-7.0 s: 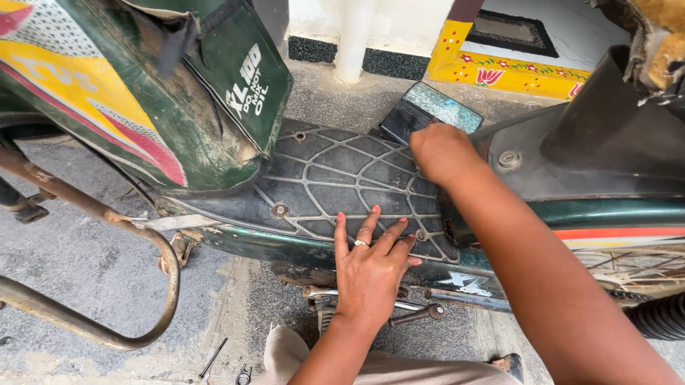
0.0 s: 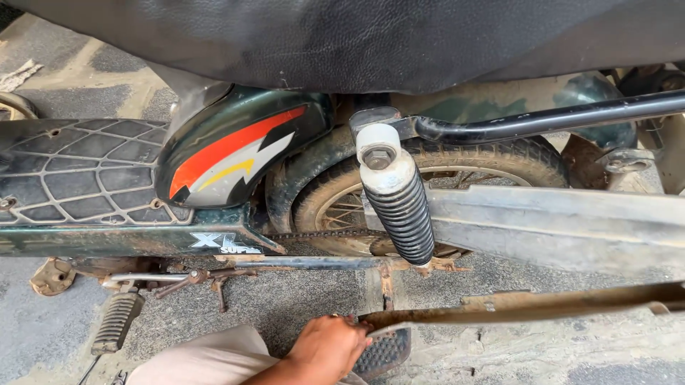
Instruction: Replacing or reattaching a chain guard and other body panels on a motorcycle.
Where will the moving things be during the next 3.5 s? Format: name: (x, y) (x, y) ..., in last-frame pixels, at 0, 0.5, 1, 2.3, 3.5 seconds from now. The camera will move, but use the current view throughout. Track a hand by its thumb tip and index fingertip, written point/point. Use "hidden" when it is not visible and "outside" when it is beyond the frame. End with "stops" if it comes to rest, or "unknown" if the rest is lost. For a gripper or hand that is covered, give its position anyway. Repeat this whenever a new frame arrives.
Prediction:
grey metal chain guard: (557, 230) (559, 231) (548, 228) (495, 238) (467, 244)
left hand: (368, 344)/(357, 346) (374, 340)/(362, 346) (371, 348)/(363, 350) (340, 237)/(339, 236) (327, 328)/(319, 324)

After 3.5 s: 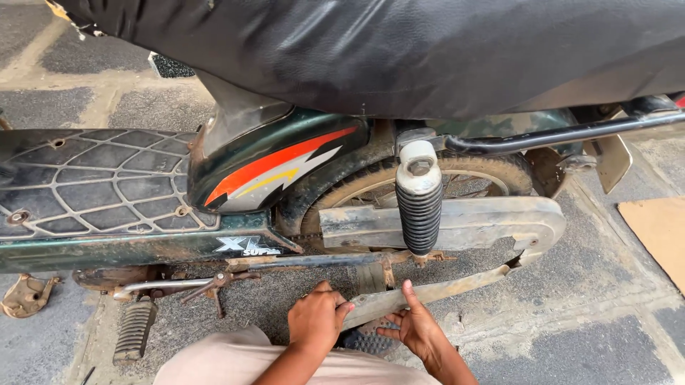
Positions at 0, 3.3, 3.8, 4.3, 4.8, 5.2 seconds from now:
grey metal chain guard: (466, 225) (481, 235) (480, 230) (482, 232) (417, 239) (417, 238)
left hand: (353, 307)/(344, 305) (365, 247)/(308, 238) (371, 261)/(311, 248) (358, 254)/(306, 246) (375, 315)/(364, 318) (340, 298)/(323, 308)
right hand: (408, 282)/(393, 295) (595, 210)/(573, 203) unknown

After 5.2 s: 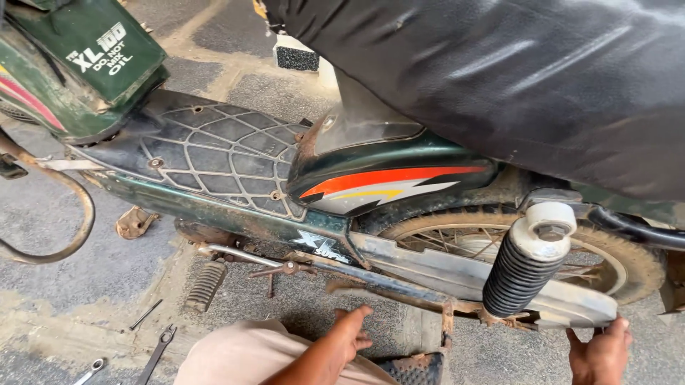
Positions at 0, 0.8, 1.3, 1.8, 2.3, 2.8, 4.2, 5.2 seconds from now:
grey metal chain guard: (471, 278) (467, 276) (464, 271) (464, 270) (463, 275) (448, 273) (442, 270) (440, 270)
left hand: (375, 310)/(354, 314) (370, 289)/(337, 289) (352, 283)/(328, 283) (341, 274)/(326, 281) (329, 271)/(314, 281) (328, 273)/(314, 275) (322, 278)/(320, 283) (324, 293)/(330, 288)
right hand: (625, 321)/(613, 307) (597, 335)/(607, 328) (395, 280)/(405, 250) (403, 265)/(415, 243) (391, 261)/(402, 241) (418, 308)/(423, 291) (632, 308)/(602, 298) (620, 307)/(595, 297)

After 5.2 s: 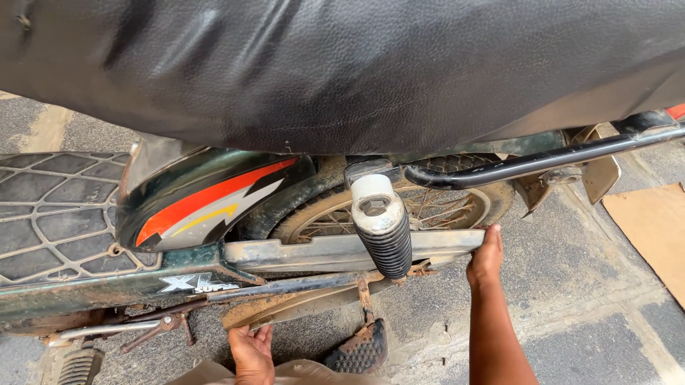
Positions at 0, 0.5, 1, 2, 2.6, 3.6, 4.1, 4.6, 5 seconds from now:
grey metal chain guard: (348, 252) (348, 254) (349, 254) (353, 252) (353, 249) (367, 251) (359, 259) (365, 259) (348, 273)
left hand: (241, 323)/(249, 313) (239, 320)/(251, 311) (236, 312)/(246, 302) (234, 306)/(208, 316) (211, 308)/(206, 317) (221, 304)/(210, 311) (223, 307)/(217, 313) (230, 313)/(219, 311) (229, 314)/(218, 315)
right hand: (499, 226)/(480, 224) (504, 222)/(488, 218) (504, 225)/(492, 221) (486, 219)/(476, 216) (477, 222)/(466, 219) (443, 268)/(442, 262) (280, 275)/(287, 237) (284, 283)/(300, 241) (295, 283)/(299, 258)

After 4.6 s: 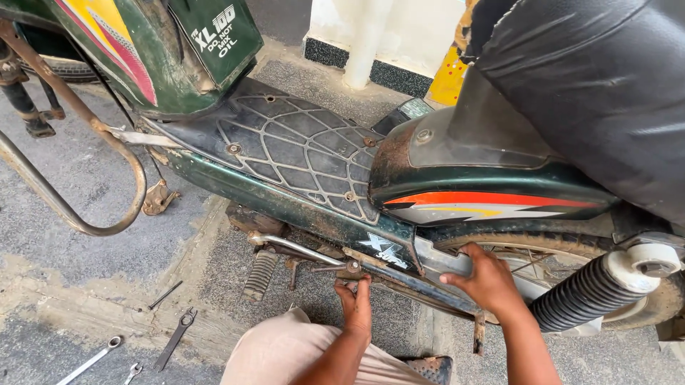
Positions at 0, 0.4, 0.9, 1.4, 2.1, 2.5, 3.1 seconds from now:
grey metal chain guard: (519, 289) (490, 294) (485, 295) (508, 290) (502, 289) stops
left hand: (368, 277)/(345, 271) (368, 278)/(342, 274) (361, 270)/(335, 274) (357, 269)/(333, 273) (355, 266)/(336, 270) (355, 264)/(332, 273) (345, 252)/(344, 257)
right hand: (441, 275)/(462, 249) (441, 280)/(444, 261) (430, 283)/(431, 271) (426, 278)/(434, 251) (427, 271)/(443, 242) (428, 269)/(451, 239) (427, 268)/(451, 239)

